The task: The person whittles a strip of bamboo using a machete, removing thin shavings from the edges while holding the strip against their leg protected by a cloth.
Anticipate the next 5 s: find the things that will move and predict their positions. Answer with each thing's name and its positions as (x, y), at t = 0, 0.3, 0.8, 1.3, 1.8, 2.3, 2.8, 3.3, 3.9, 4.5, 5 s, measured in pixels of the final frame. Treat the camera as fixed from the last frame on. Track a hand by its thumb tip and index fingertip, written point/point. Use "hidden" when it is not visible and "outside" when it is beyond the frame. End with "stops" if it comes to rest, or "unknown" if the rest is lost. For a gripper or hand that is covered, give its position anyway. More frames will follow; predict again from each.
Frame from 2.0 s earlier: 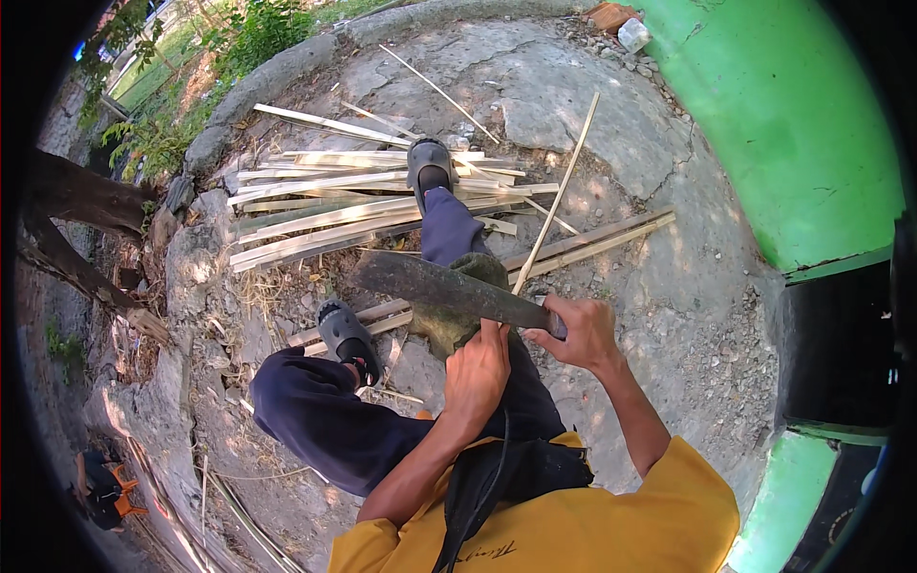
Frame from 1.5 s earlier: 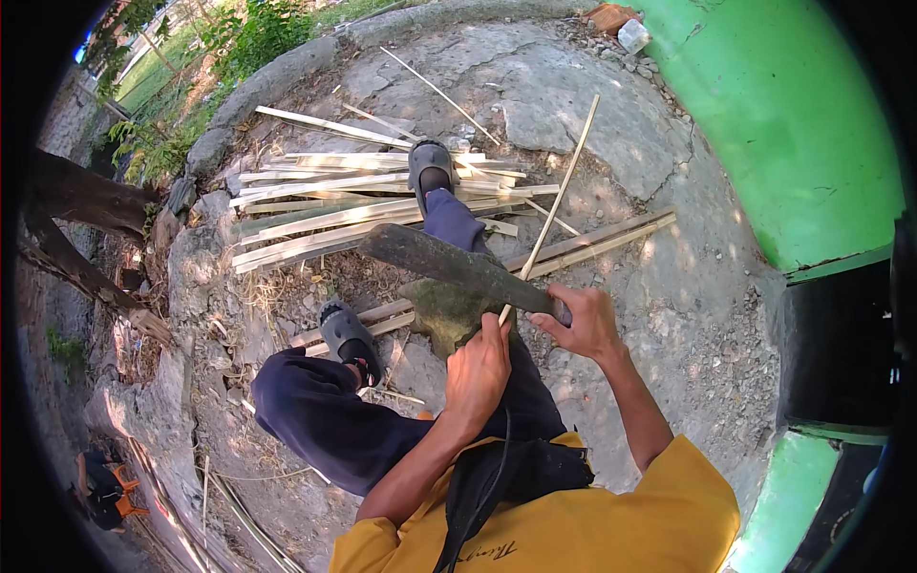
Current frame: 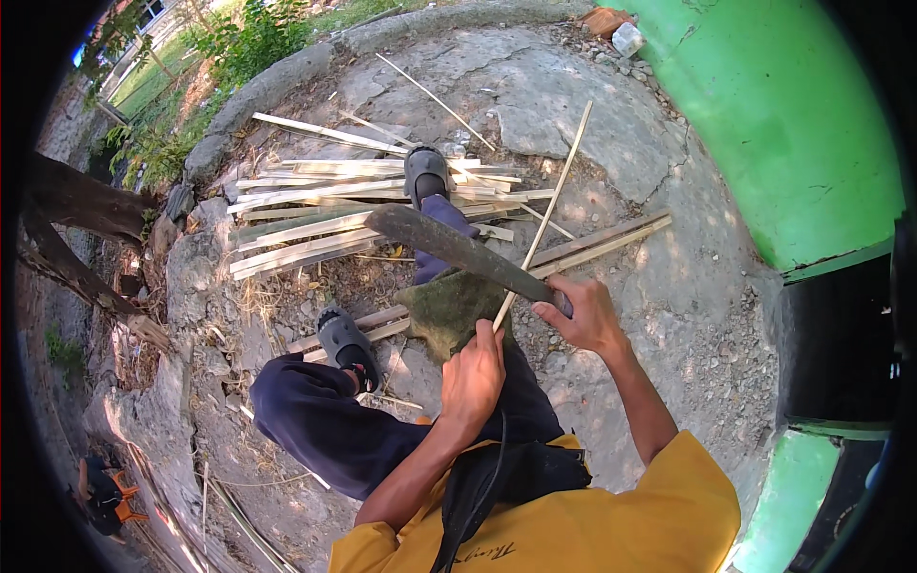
machete: (470, 255) (486, 224) (472, 241) (470, 239) (474, 246) (469, 249) (491, 216) (509, 176) (515, 166) (523, 168) (532, 168)
right hand: (533, 301)/(549, 286) (540, 280)/(555, 272) (531, 287)/(548, 273) (528, 290)/(546, 275) (531, 290)/(547, 275) (534, 285)/(554, 271) (545, 265)/(561, 252) (551, 236)/(567, 233) (561, 217)/(571, 209) (564, 223)/(574, 216) (571, 216)/(582, 212)

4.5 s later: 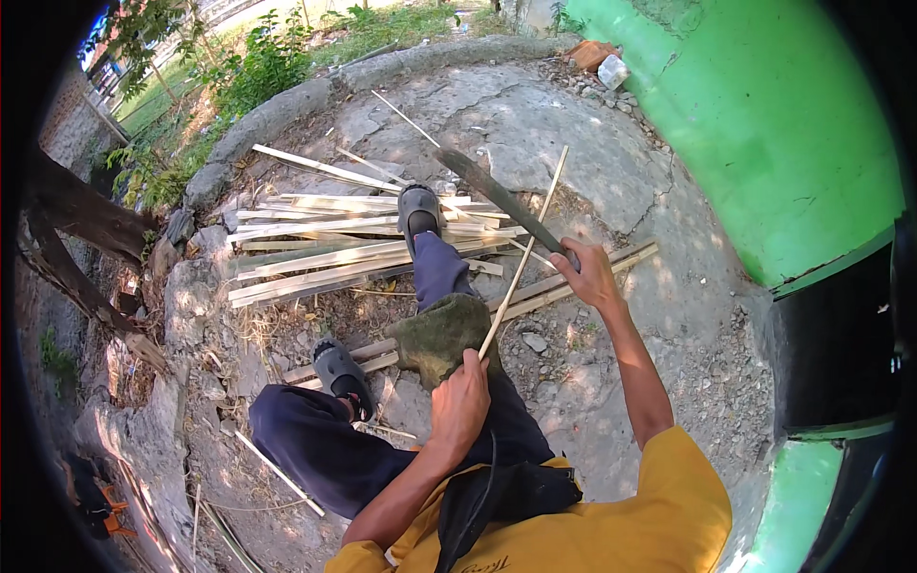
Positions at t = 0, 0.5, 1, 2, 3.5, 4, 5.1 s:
machete: (509, 203) (518, 203) (526, 189) (582, 278) (473, 338) (465, 347) (445, 348)
long bamboo strip: (503, 308) (504, 310) (509, 309) (503, 332) (495, 346) (491, 344) (488, 335)
left hand: (487, 359)/(471, 367) (487, 360)/(472, 368) (490, 360)/(475, 365) (488, 348)/(483, 359) (491, 379)/(469, 379) (488, 378)/(467, 378) (478, 369)/(477, 366)
right hand: (547, 255)/(558, 247) (555, 248)/(566, 244) (560, 232)/(570, 228) (574, 290)/(573, 306) (536, 366)/(544, 350) (526, 360)/(538, 349) (510, 351)/(520, 341)

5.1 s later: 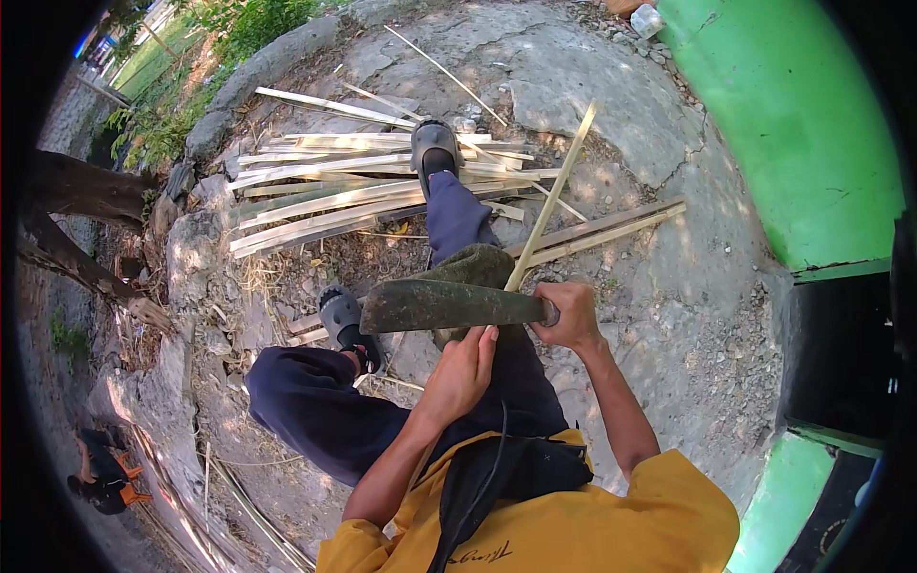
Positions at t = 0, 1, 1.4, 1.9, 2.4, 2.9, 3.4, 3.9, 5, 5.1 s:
machete: (458, 304) (448, 312) (460, 282) (459, 292) (455, 263) (444, 286) (451, 266) (461, 265) (469, 257) (464, 285)
left hand: (494, 332)/(493, 327) (484, 319)/(491, 345) (486, 314)/(494, 347) (487, 310)/(495, 342) (486, 304)/(494, 335) (486, 310)/(495, 339) (486, 310)/(494, 338) (490, 317)/(495, 332) stops

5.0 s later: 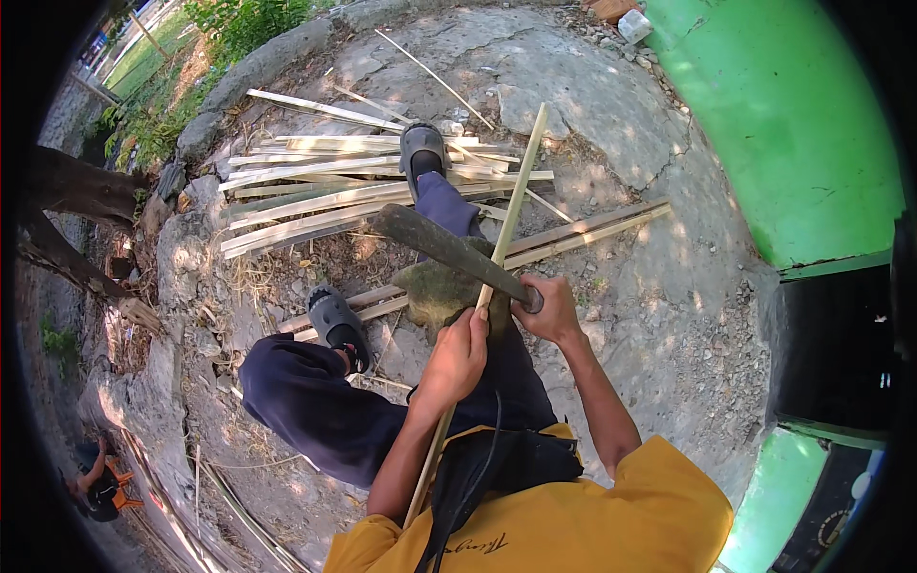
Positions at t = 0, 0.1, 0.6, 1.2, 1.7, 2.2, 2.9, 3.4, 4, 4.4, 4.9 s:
machete: (458, 254) (453, 281) (460, 257) (454, 266) (449, 267) (456, 255) (453, 270) (473, 238) (462, 282) (459, 290) (448, 268)
left hand: (481, 308)/(483, 323) (482, 310)/(484, 324) (480, 309)/(484, 322) (482, 312)/(484, 323) (483, 315)/(484, 327) (485, 316)/(485, 330) (488, 315)/(482, 326) (492, 322)/(479, 332) (498, 326)/(481, 333) (486, 317)/(484, 330) (475, 305)/(486, 334)

